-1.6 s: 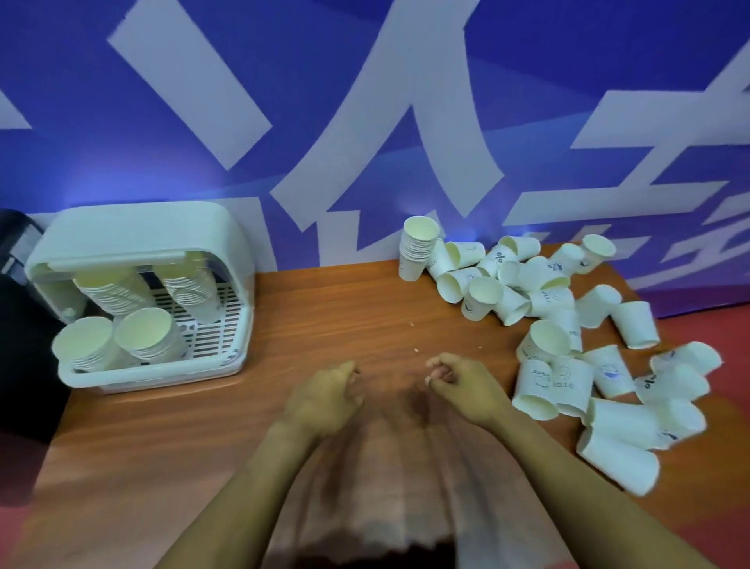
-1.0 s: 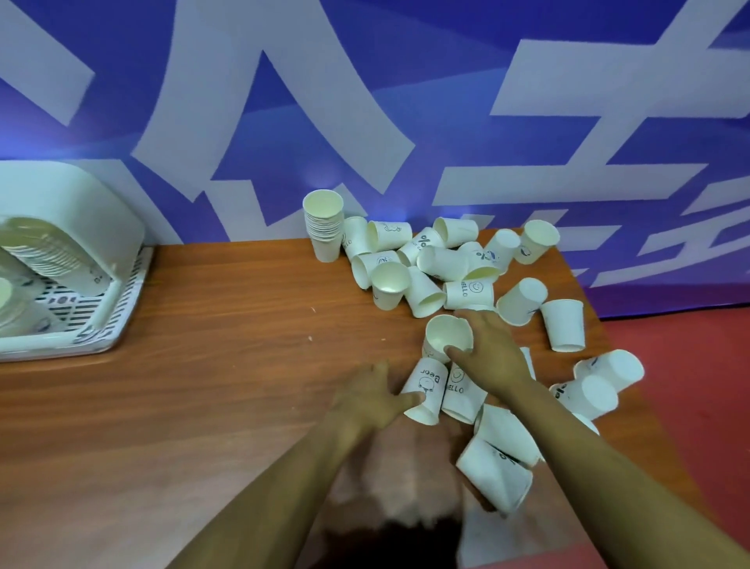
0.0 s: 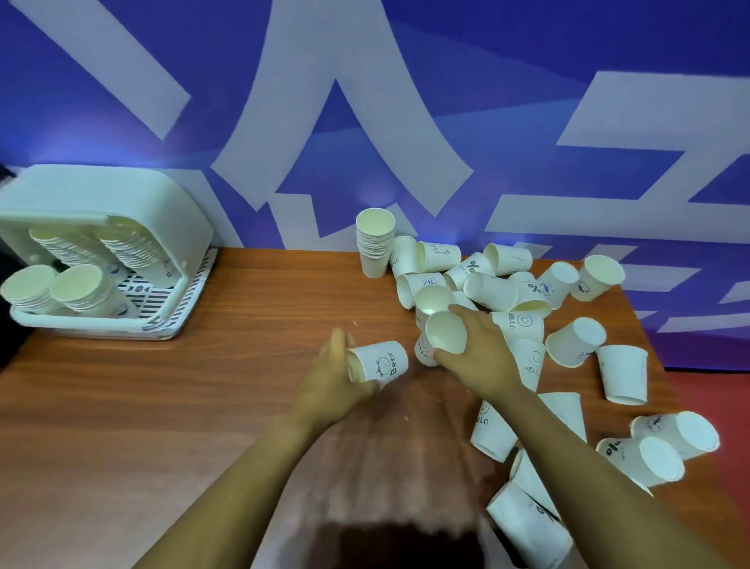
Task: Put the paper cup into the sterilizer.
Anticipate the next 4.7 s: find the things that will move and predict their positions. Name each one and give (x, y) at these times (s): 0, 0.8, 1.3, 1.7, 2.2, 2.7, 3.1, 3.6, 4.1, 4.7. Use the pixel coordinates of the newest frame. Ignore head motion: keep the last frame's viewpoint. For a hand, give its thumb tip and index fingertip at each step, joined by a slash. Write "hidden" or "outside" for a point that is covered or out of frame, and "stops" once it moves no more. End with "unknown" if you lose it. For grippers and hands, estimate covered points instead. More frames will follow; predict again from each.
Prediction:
white paper cup with deer print: (379, 363) (116, 355) (10, 313) outside (11, 273) (41, 285) (28, 284) stops
white paper cup with hello print: (441, 337) (181, 334) (82, 302) (46, 270) (56, 270) (80, 282) stops
left hand: (382, 386)/(354, 355) (118, 350)/(129, 310) (5, 308)/(14, 269) outside (5, 268)/outside (43, 302)/(32, 253) (27, 316)/(37, 279) (123, 367)/(142, 340) (298, 402)/(307, 374) (502, 438)/(485, 388)
right hand: (435, 350)/(451, 304) (177, 342)/(210, 299) (74, 320)/(100, 268) (27, 286)/(56, 236) (34, 282)/(58, 236) (59, 308)/(80, 256) (90, 325)/(115, 280) (201, 382)/(227, 350) (383, 413)/(388, 389) (533, 537)/(534, 489)

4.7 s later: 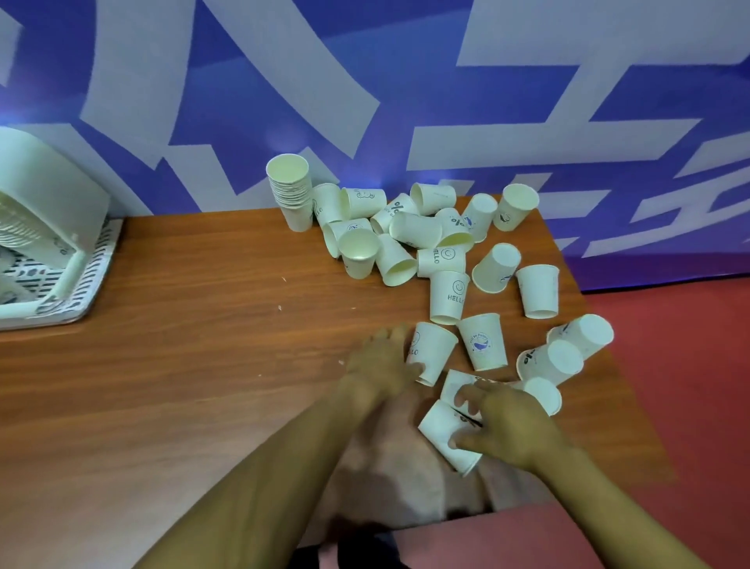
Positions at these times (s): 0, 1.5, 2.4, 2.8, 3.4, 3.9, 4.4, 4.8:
white paper cup with hello print: (430, 352) (140, 340) outside outside outside outside stops
white paper cup: (450, 435) (146, 351) outside outside outside outside outside outside
left hand: (422, 361)/(407, 319) (124, 373)/(97, 316) outside outside outside outside outside outside/(0, 319)
right hand: (451, 441)/(454, 401) (193, 364)/(197, 293) (23, 338)/(49, 269) outside outside outside outside (63, 373)/(101, 338)

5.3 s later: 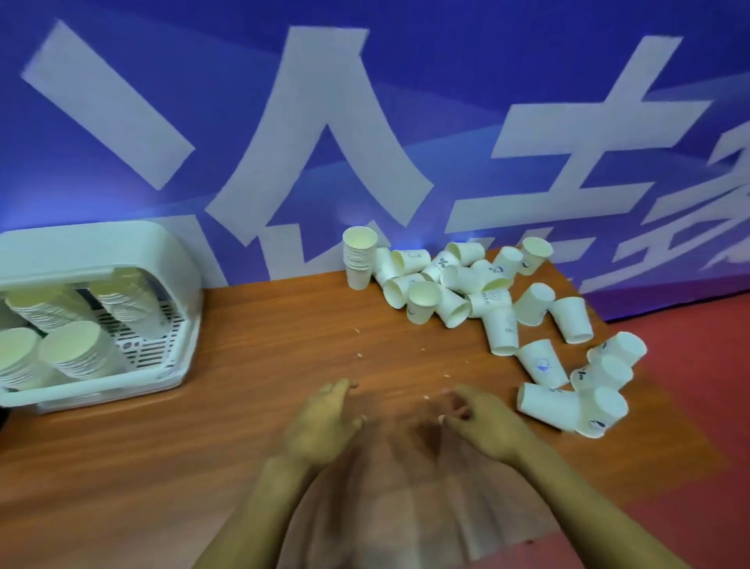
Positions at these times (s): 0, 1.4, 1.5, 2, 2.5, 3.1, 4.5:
white paper cup: (548, 406) (560, 409) (560, 410) (456, 385) (306, 380) (278, 371) outside
white paper cup with blue logo: (600, 412) (587, 414) (589, 414) (527, 376) (405, 356) (371, 353) (37, 317)
left hand: (365, 416)/(359, 382) (558, 415)/(559, 380) (557, 417)/(557, 380) (475, 403)/(441, 358) (328, 398)/(285, 353) (303, 379)/(264, 341) outside
right hand: (436, 420)/(436, 402) (599, 420)/(568, 387) (601, 419)/(571, 389) (524, 374)/(527, 352) (407, 387)/(400, 329) (371, 373)/(367, 318) (37, 344)/(40, 281)

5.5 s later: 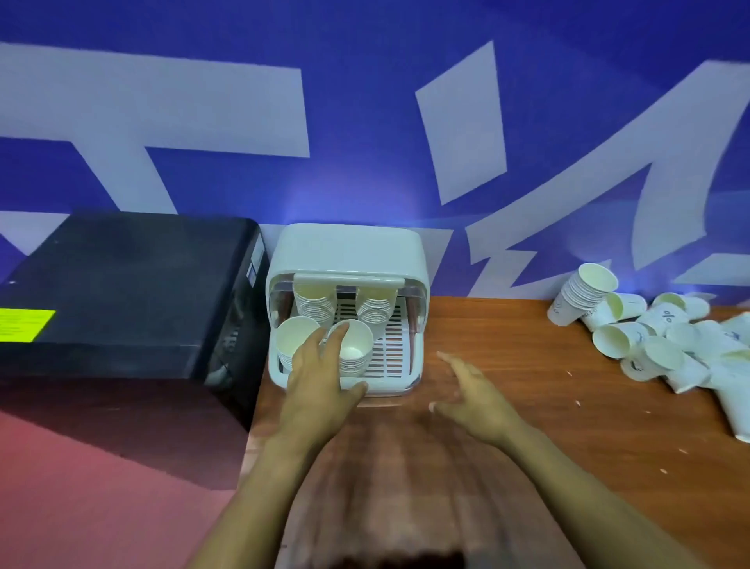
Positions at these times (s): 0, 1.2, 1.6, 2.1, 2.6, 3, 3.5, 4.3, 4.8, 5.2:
white paper cup with blue logo: (619, 339) (619, 339) (619, 339) (622, 335) (618, 335) (607, 353) (646, 381) (480, 398) (362, 379) (297, 315)
white paper cup with blue logo: (652, 358) (652, 358) (652, 358) (650, 353) (647, 354) (675, 358) (701, 378) (561, 392) (463, 393) (386, 329)
left hand: (364, 382)/(345, 320) (668, 401)/(641, 354) (646, 376)/(626, 334) (631, 354)/(609, 318) (625, 350)/(605, 320) (631, 363)/(604, 331) (688, 388)/(654, 352) (507, 404)/(489, 364) (379, 379)/(360, 338) (313, 321)/(294, 283)
right hand: (429, 406)/(436, 349) (731, 409)/(718, 364) (694, 372)/(686, 332) (655, 361)/(656, 319) (652, 361)/(647, 326) (685, 365)/(677, 326) (719, 387)/(704, 340) (566, 400)/(566, 351) (460, 400)/(463, 350) (382, 346)/(387, 287)

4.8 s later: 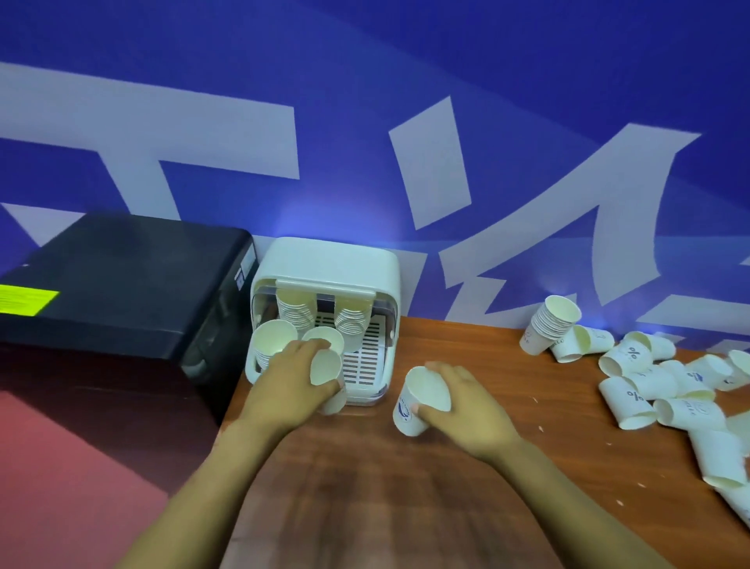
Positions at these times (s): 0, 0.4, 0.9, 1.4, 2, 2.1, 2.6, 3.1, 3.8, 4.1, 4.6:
white paper cup with blue logo: (328, 378) (275, 314) (285, 334) (288, 338) (274, 336) stops
white paper cup with blue logo: (421, 400) (355, 334) (324, 340) stops
white paper cup with percent print: (627, 402) (627, 402) (627, 402) (627, 402) (627, 402) (627, 402) (627, 402) (627, 402) (627, 402) (632, 403) (641, 423)
left hand: (341, 375)/(328, 339) (287, 318)/(274, 283) (292, 336)/(279, 303) (305, 355)/(292, 308) (433, 428)/(428, 385) (466, 436)/(459, 393) (650, 520)/(628, 468) (647, 487)/(642, 437) (639, 401)/(657, 371) (646, 403)/(662, 392) (660, 429)/(650, 399)
right hand: (414, 403)/(423, 359) (347, 347)/(358, 295) (315, 355)/(326, 302) (343, 373)/(352, 321) (495, 465)/(493, 418) (531, 484)/(525, 438) (727, 560)/(702, 505) (740, 515)/(722, 474) (732, 439)/(733, 420) (712, 441)/(725, 429) (726, 433)/(743, 418)

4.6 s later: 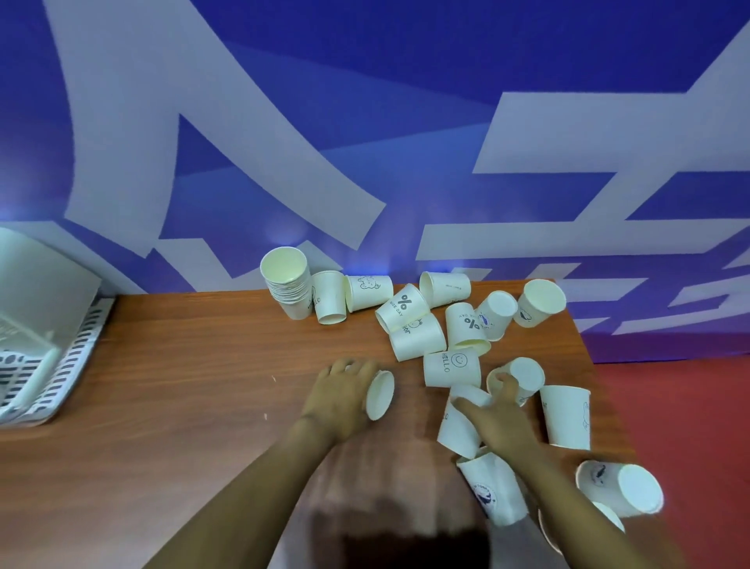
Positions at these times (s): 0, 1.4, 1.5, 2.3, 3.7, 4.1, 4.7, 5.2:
white paper cup with percent print: (377, 394) outside outside outside outside outside outside hidden
white paper cup with hello smiley: (463, 420) (78, 492) (71, 475) outside outside outside outside hidden
left hand: (374, 406)/(377, 367) outside outside outside outside outside (195, 544)/(206, 493) (311, 552)/(315, 508)
right hand: (454, 399)/(492, 373) (19, 521)/(77, 452) (12, 500)/(72, 430) outside outside outside/(16, 437) (290, 531)/(304, 502) (405, 552)/(409, 528)

